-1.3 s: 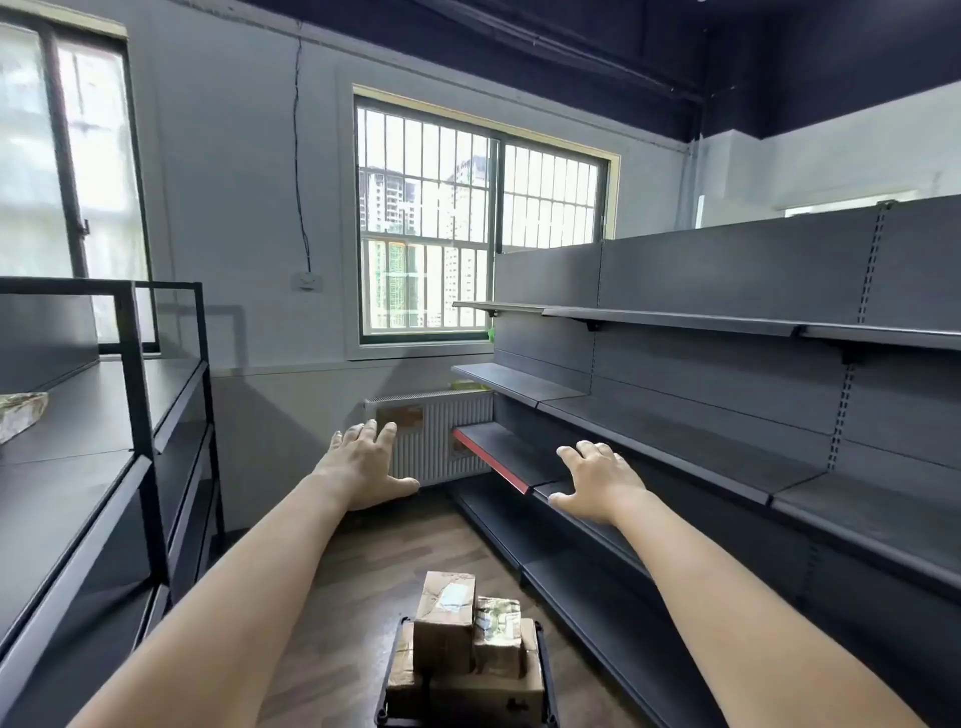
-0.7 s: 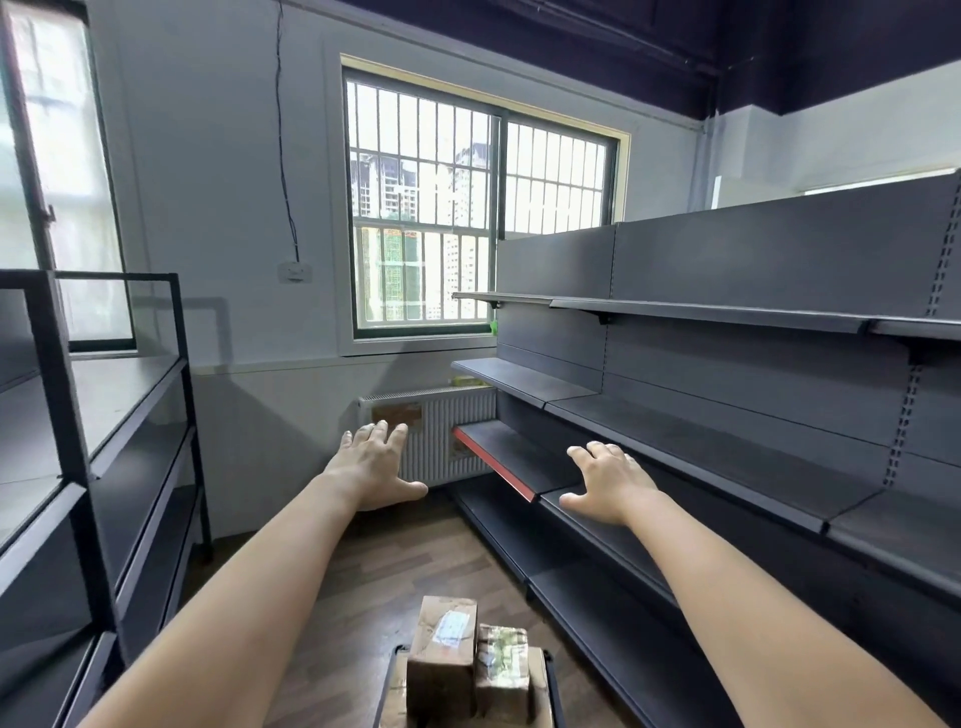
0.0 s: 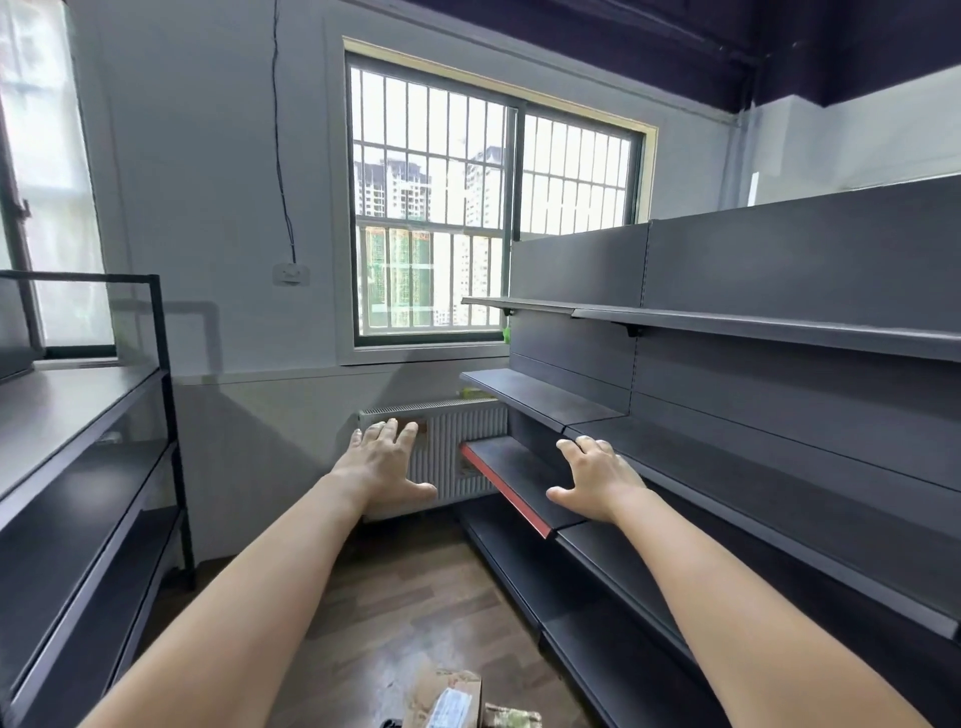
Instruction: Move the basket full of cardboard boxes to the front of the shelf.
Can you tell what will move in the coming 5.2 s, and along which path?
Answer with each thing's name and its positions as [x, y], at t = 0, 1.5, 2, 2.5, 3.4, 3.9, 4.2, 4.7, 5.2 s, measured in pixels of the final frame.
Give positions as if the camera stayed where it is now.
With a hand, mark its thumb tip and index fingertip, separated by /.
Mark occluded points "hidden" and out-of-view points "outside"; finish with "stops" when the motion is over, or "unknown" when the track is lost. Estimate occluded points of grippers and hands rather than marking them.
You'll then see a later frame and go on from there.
black plastic basket: outside outside outside outside outside outside outside outside [474, 662]
cardboard box with white label and red print: [446, 701] [446, 701] [446, 701] [446, 701] [446, 701] outside outside [438, 687] [443, 548]
small cardboard box with yellow-green tape: [512, 718] [512, 718] [512, 718] [512, 718] [512, 718] outside outside [511, 714] [524, 570]
left hand: [434, 487]/[411, 416] [458, 456]/[442, 421] [436, 559]/[416, 533] [415, 672]/[390, 653] outside outside outside outside [369, 690]/[359, 656]
right hand: [547, 485]/[560, 439] [534, 458]/[544, 432] [535, 567]/[545, 545] [541, 685]/[557, 663] outside outside outside outside [589, 701]/[592, 668]

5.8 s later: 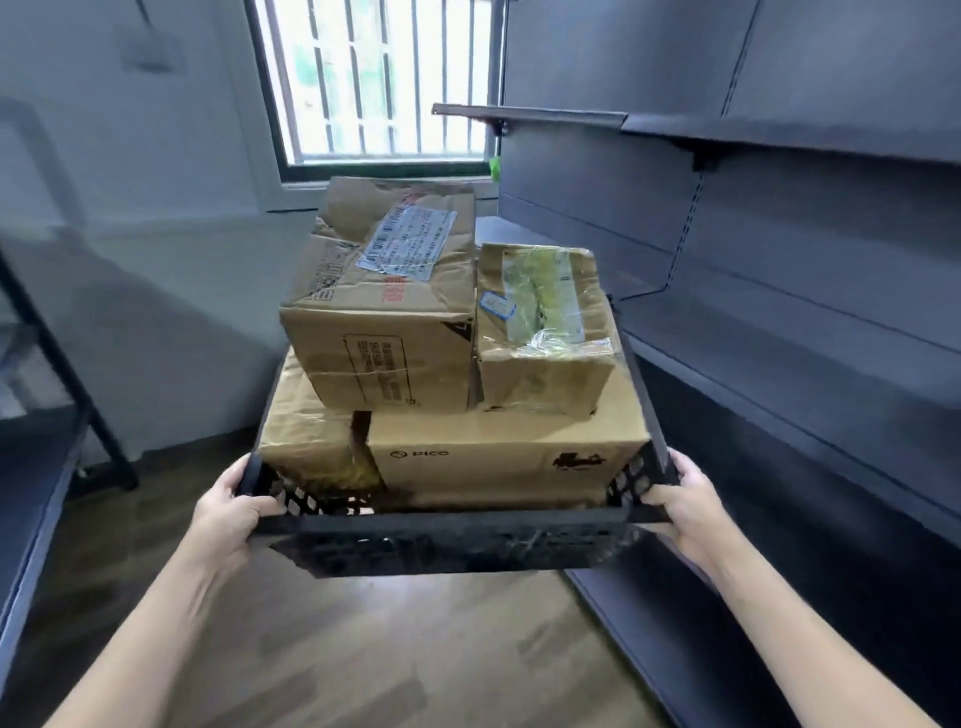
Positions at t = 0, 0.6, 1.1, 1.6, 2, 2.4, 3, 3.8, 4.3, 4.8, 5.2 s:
black plastic basket: [458, 480] [437, 400] [430, 355] [392, 324] [394, 306] [406, 299] [389, 297] [415, 318] [431, 377] [443, 459] [450, 476]
cardboard box with white label and red print: [387, 293] [367, 233] [374, 249] [358, 239] [371, 228] [396, 229] [400, 230] [450, 251] [457, 329] [466, 411] [466, 422]
small cardboard box with yellow-green tape: [542, 327] [514, 258] [485, 259] [445, 250] [448, 242] [463, 249] [455, 253] [489, 291] [490, 373] [494, 462] [497, 478]
left hand: [284, 519]/[279, 456] [273, 405]/[280, 357] [305, 361]/[308, 327] [293, 322]/[297, 297] [312, 297]/[319, 276] [339, 286]/[349, 268] [346, 276]/[358, 264] [391, 289]/[411, 280] [396, 355]/[412, 345] [409, 428]/[424, 423] [409, 447]/[419, 441]
right hand: [642, 502]/[640, 448] [607, 400]/[603, 361] [558, 360]/[554, 335] [503, 338]/[509, 319] [490, 322]/[500, 306] [491, 326]/[501, 311] [458, 325]/[482, 317] [448, 364]/[478, 360] [456, 446]/[487, 449] [458, 531]/[482, 528] [462, 547]/[487, 544]

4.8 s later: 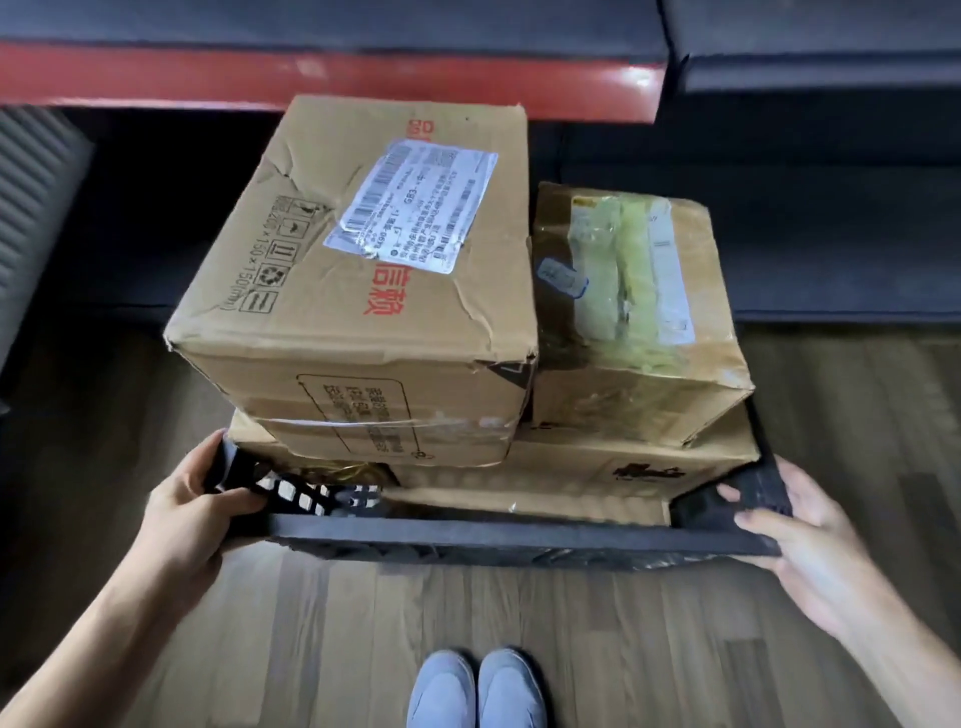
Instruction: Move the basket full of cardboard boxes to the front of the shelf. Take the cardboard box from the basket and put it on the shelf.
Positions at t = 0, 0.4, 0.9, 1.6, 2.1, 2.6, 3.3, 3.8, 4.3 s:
black plastic basket: [495, 450] [498, 443] [502, 428] [500, 398] stops
cardboard box with white label and red print: [368, 270] [369, 299] [386, 320] [414, 342] [414, 342] [417, 346] [405, 349] [366, 352] [340, 249]
small cardboard box with yellow-green tape: [635, 308] [613, 327] [616, 343] [608, 345] stops
left hand: [264, 505]/[275, 437] [305, 512]/[311, 473] [312, 516]/[314, 485] [207, 476]/[223, 411] [259, 417]/[254, 366] [365, 411]/[296, 387] [339, 422]/[284, 384] [212, 388]/[195, 285] outside
right hand: [737, 519]/[741, 449] [701, 507]/[710, 445] [694, 518]/[704, 456] [684, 528]/[731, 466] [626, 424]/[655, 355] [508, 373]/[540, 314] [497, 359]/[527, 308] [488, 272]/[520, 152] [523, 238]/[566, 39]

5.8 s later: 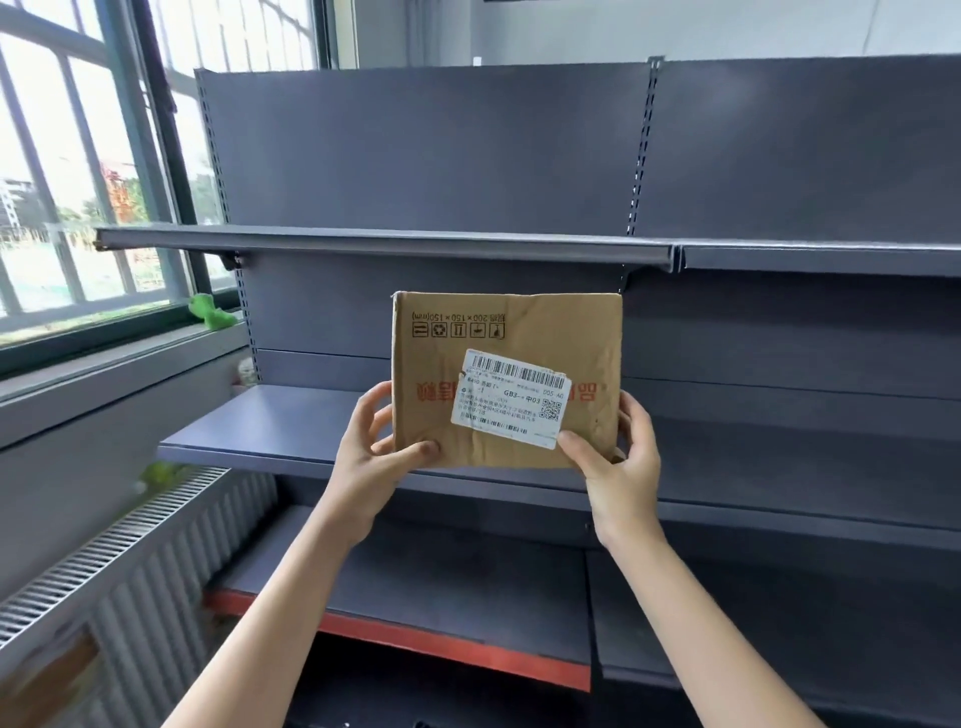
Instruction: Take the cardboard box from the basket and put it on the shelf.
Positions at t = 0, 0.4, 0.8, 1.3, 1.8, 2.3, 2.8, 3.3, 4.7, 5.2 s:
cardboard box with white label and red print: [506, 380] [509, 336] [489, 307] [491, 328] [495, 350] [501, 379] [501, 404] stops
left hand: [443, 453]/[415, 382] [438, 412]/[411, 340] [404, 375]/[388, 310] [429, 379]/[410, 331] [456, 394]/[434, 353] [464, 408]/[447, 372] [470, 438]/[454, 395] [472, 427]/[455, 389] [448, 457]/[445, 427] [430, 633]/[445, 585]
right hand: [558, 433]/[605, 385] [562, 388]/[612, 341] [534, 366]/[577, 319] [523, 373]/[562, 339] [524, 383]/[562, 353] [523, 409]/[559, 385] [517, 439]/[548, 409] [516, 430]/[547, 405] [549, 462]/[577, 437] [598, 716]/[610, 665]

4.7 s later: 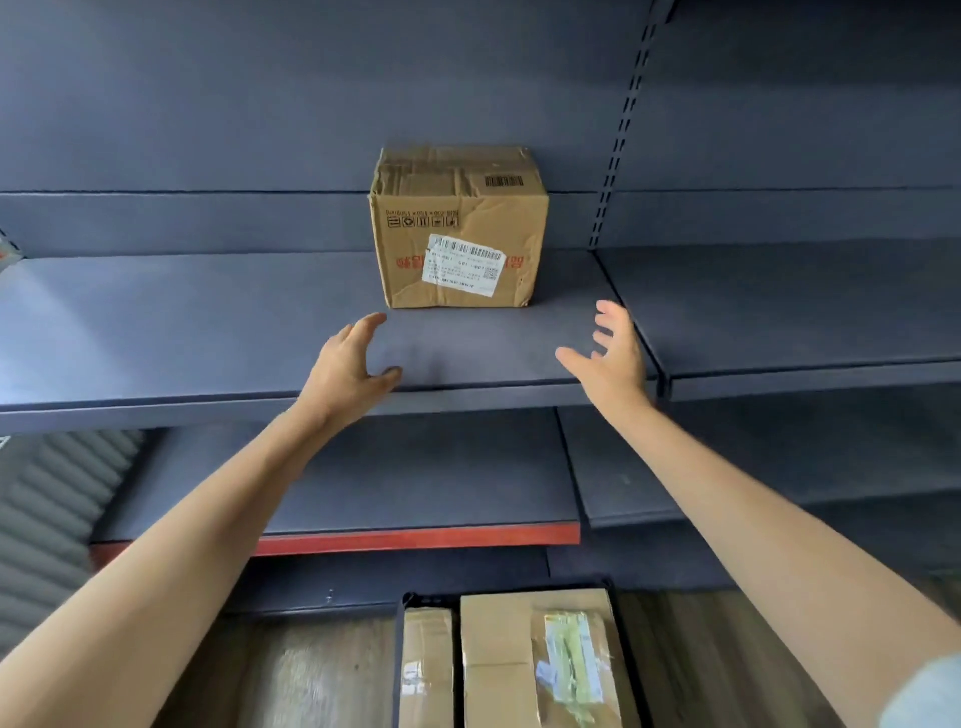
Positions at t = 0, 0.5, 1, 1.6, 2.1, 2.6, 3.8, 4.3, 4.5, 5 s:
small cardboard box with yellow-green tape: [574, 666] [574, 666] [574, 666] [574, 666] [572, 669] [570, 661] [664, 330] [693, 210] [693, 216] [645, 280]
left hand: [399, 369]/[381, 315] [427, 624]/[432, 549] outside outside/[524, 714] outside/[523, 663] outside/[523, 658] [628, 525]/[553, 326] [628, 438]/[553, 173] [619, 455]/[576, 190] [581, 278]/outside
right hand: [557, 350]/[594, 304] [653, 656]/[654, 588] outside outside/[643, 708] outside/[614, 680] outside/[608, 682] [717, 515]/[782, 378] [731, 437]/[834, 285] [724, 431]/[814, 289] [694, 443]/[767, 316]

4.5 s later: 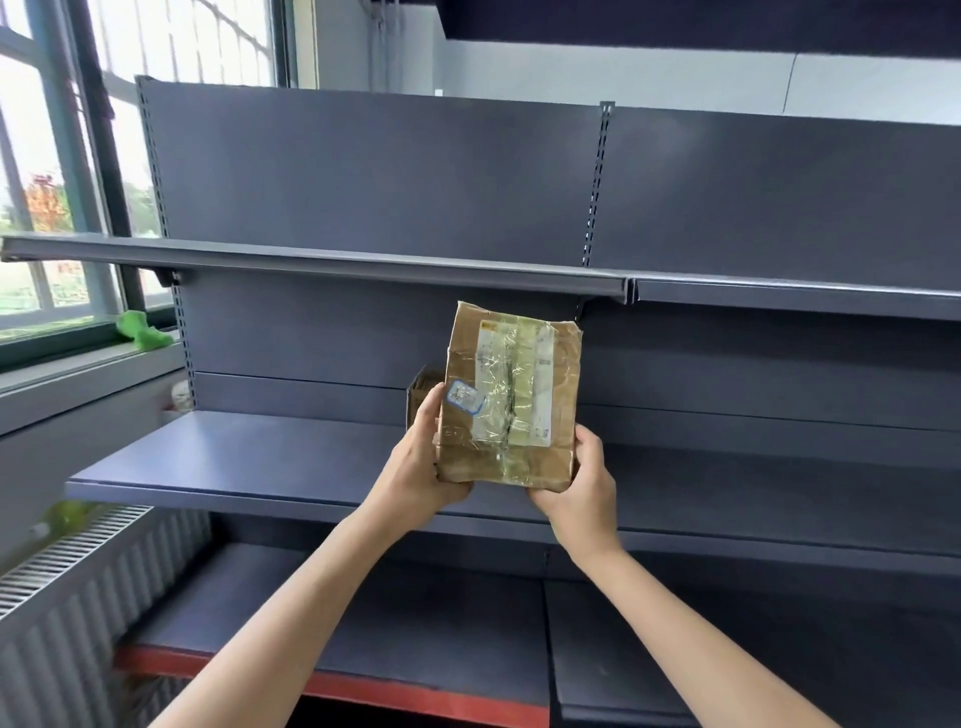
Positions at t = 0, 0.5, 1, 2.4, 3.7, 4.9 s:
small cardboard box with yellow-green tape: [509, 396] [508, 426] [467, 418] [462, 352] [461, 352] hidden
left hand: [471, 485]/[450, 380] [452, 407]/[431, 332] [458, 371]/[468, 338] [434, 354]/[421, 346] [400, 411]/[386, 383] outside
right hand: [522, 485]/[556, 427] [523, 502]/[557, 444] [490, 491]/[519, 428] [494, 368]/[508, 341] [505, 413]/[523, 382] outside

